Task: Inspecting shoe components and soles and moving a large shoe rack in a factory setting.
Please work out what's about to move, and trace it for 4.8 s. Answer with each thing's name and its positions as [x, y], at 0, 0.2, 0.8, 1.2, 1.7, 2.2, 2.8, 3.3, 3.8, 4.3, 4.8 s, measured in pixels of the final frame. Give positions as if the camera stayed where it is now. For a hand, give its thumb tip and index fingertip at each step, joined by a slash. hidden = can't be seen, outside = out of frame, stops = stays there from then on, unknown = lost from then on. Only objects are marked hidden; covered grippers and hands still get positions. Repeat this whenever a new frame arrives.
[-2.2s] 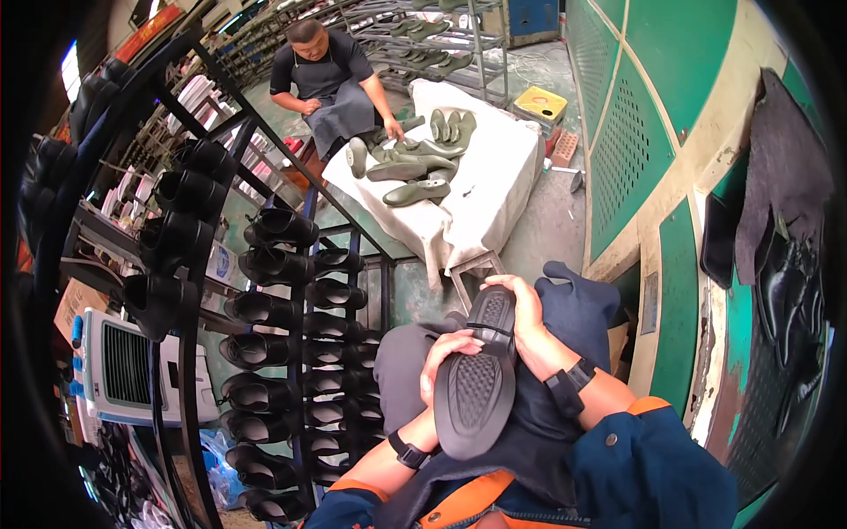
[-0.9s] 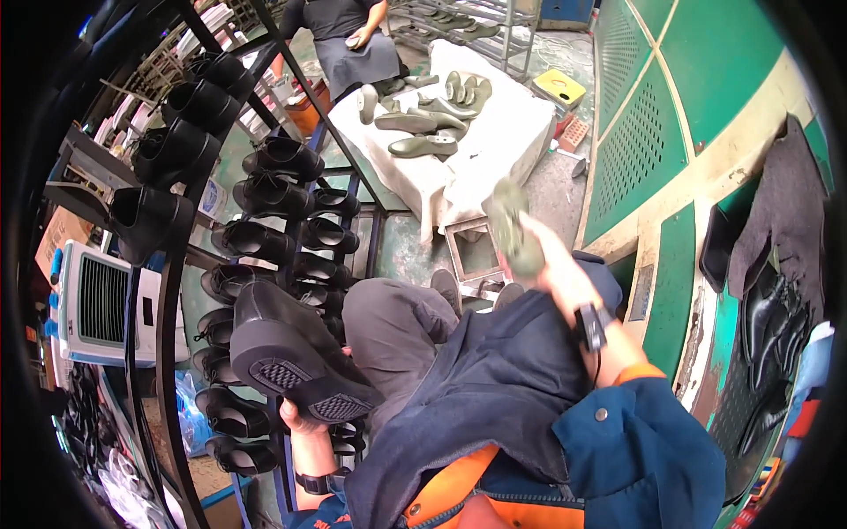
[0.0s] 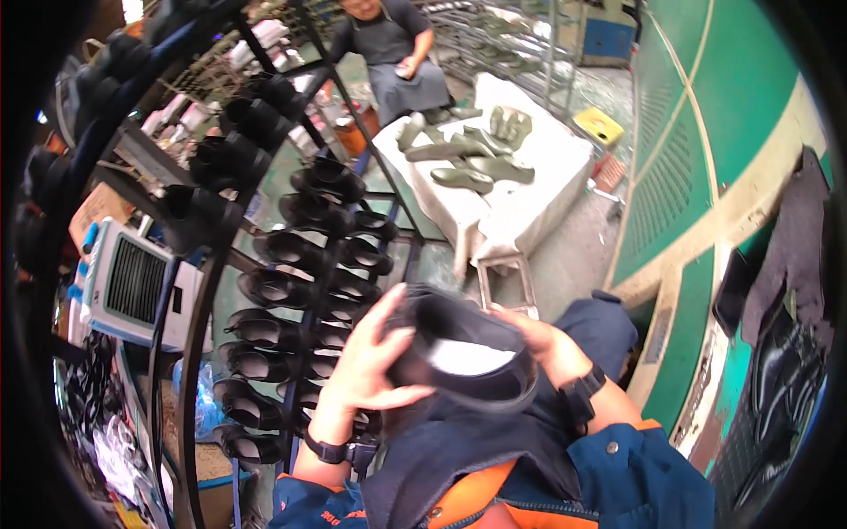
black leather shoe: [457, 350] [426, 319] hidden hidden hidden hidden hidden hidden hidden hidden hidden
T-shaped metal tool: hidden hidden hidden hidden hidden hidden [515, 314] [567, 281] [574, 299] [552, 282] [553, 284]
left hand: [430, 387]/[422, 308] [450, 378]/[421, 302] unknown
right hand: [494, 303]/[460, 317] [444, 315]/[440, 275] [522, 242]/[506, 226] [511, 263]/[498, 256] [479, 313]/[470, 309] [492, 301]/[488, 290] [521, 302]/[525, 300] [593, 250]/[589, 257] [587, 283]/[588, 284] [531, 293]/[531, 285] [553, 241]/[555, 241]

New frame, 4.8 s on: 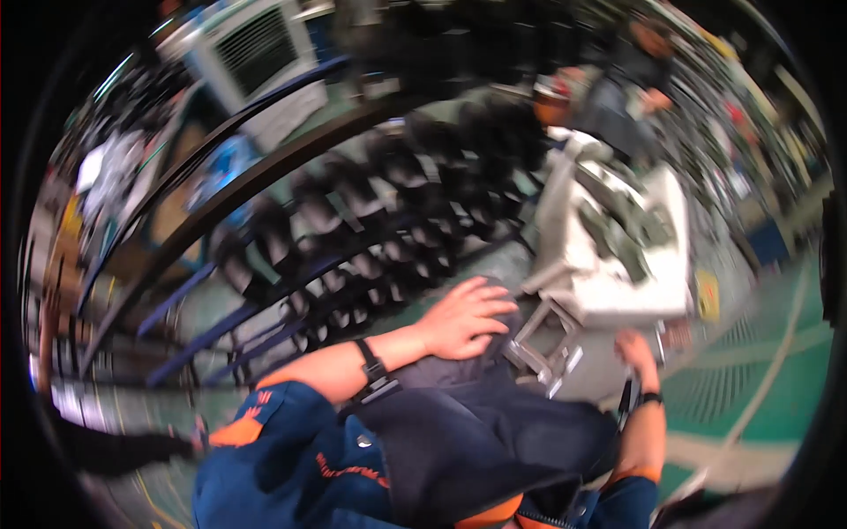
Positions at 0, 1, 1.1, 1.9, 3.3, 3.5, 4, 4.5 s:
metal rack filled with black shoes: [331, 198] [331, 198] [331, 198] [331, 198] [140, 410] [151, 420] [145, 483] outside
left hand: [486, 338]/[503, 329] [496, 177]/[486, 143] [509, 193]/[508, 161] [303, 215]/[296, 225] [114, 394]/[115, 400] [109, 405]/[109, 411] [116, 461]/[118, 471] [127, 508]/[131, 513]
right hand: [618, 340]/[617, 340] [630, 476]/[638, 467] [624, 486]/[635, 478] [631, 249]/[626, 242] [300, 170]/[304, 171] [177, 244]/[175, 250] [96, 437]/[98, 443] [110, 493]/[115, 499]

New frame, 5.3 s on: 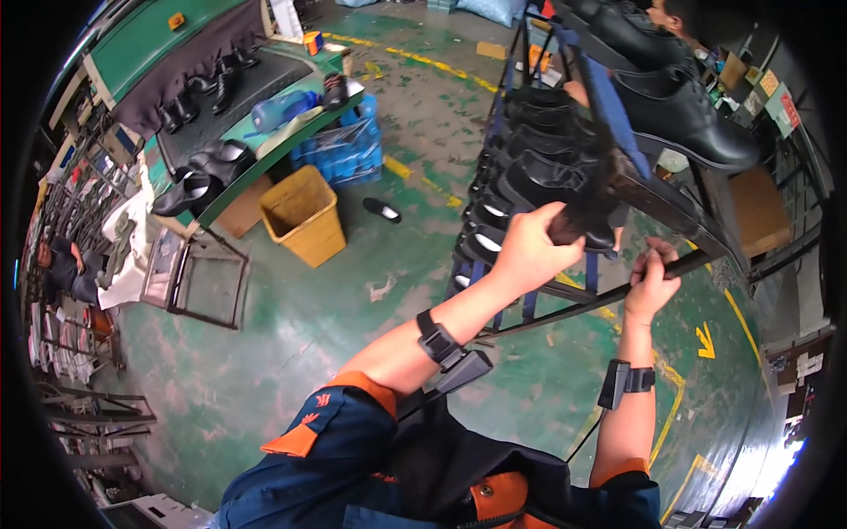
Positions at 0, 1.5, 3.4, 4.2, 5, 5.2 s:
metal rack filled with black shoes: [569, 179] [495, 28] [378, 13] [378, 13] hidden hidden
left hand: [577, 240]/[578, 222] [535, 33]/[530, 33] [542, 227]/[535, 238] [500, 296]/[498, 309] [512, 384]/[512, 388] [501, 436]/[502, 441]
right hand: [653, 249]/[649, 240] [559, 29]/[554, 30] [460, 140]/[456, 147] [258, 225]/[252, 234] [298, 390]/[296, 393] outside

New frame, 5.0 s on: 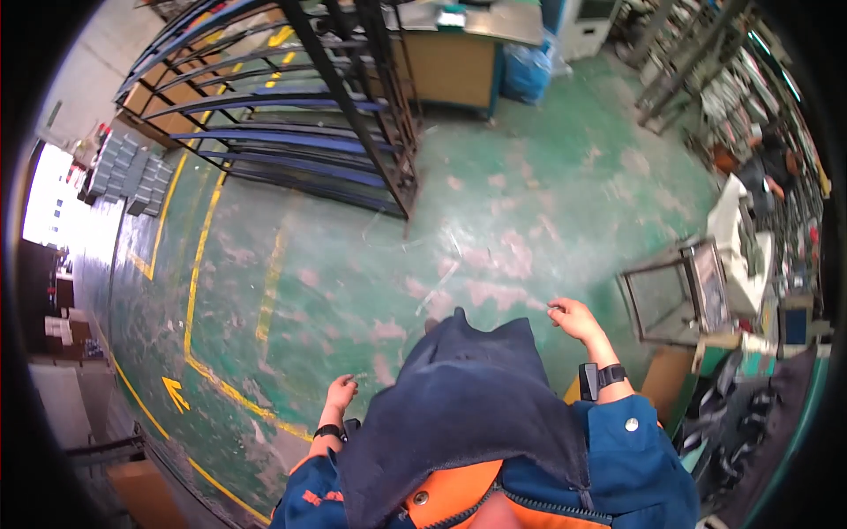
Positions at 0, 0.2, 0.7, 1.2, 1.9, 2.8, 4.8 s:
empty blue metal rack: [285, 126] [285, 126] [290, 123] [444, 148] [532, 163] [620, 135] [670, 177]
left hand: [355, 383]/[353, 376] [344, 348]/[341, 338] [424, 477]/[427, 474] [294, 183]/[287, 134] [379, 200]/[366, 195] [649, 159]/[642, 149] [735, 209]/[732, 211]
right hand: [546, 314]/[546, 304] [446, 187]/[448, 160] [278, 82]/[288, 90] [641, 177]/[631, 174] [767, 162]/[765, 159] [734, 152]/[732, 153] [752, 378]/[758, 385]

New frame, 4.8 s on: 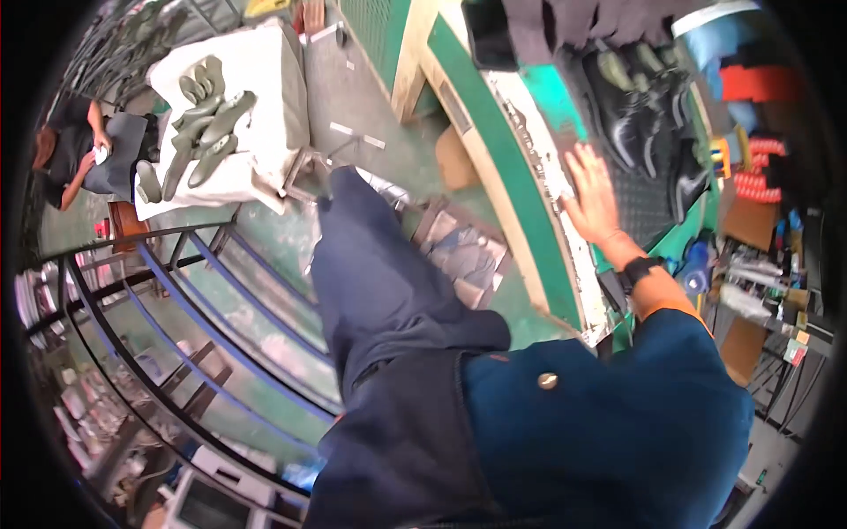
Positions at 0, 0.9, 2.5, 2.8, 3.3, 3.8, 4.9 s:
T-shaped metal tool: [355, 139] [355, 139] [343, 150] [329, 164] [349, 234] hidden hidden
black leather dress shoe: [688, 179] [688, 179] [688, 179] [688, 179] [688, 179] [688, 179] [681, 203]
left hand: [309, 410]/[305, 398] [358, 211]/[351, 185] [371, 224]/[374, 208] [400, 272]/[404, 264] [378, 270]/[373, 247] [337, 266]/[333, 247] [355, 211]/[356, 187]
right hand: [567, 194]/[570, 155] [575, 205]/[579, 170] [355, 113]/[356, 116] [344, 134]/[346, 131] [339, 218]/[342, 211] [377, 139]/[361, 116] [701, 173]/[703, 170]

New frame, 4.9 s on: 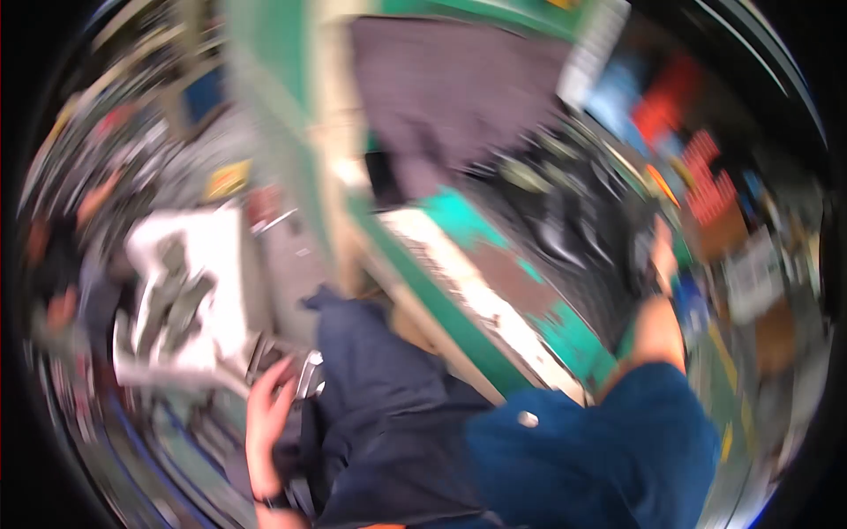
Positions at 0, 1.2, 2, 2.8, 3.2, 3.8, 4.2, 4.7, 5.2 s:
black leather dress shoe: [641, 249] [341, 422] [326, 465] [264, 415] [297, 436] [204, 455] [218, 468] [240, 495] [243, 504]
olive green shoe last: hidden hidden hidden hidden hidden [274, 372] [277, 348] [249, 320] [192, 290]
left hand: [294, 382]/[292, 358] [317, 442]/[314, 424] [264, 398]/[271, 391] [236, 425]/[253, 395] [265, 431]/[261, 406] [230, 487]/[217, 442] [219, 485]/[212, 456] [225, 501]/[227, 454] [206, 475]/[206, 460]
right hand: [641, 203]/[644, 201] [305, 356]/[299, 371] [274, 396]/[276, 400] [265, 345]/[259, 362] [264, 347]/[253, 361] [293, 346]/[290, 373] [281, 338]/[278, 362] [244, 315]/[248, 329] [194, 283]/[197, 295]

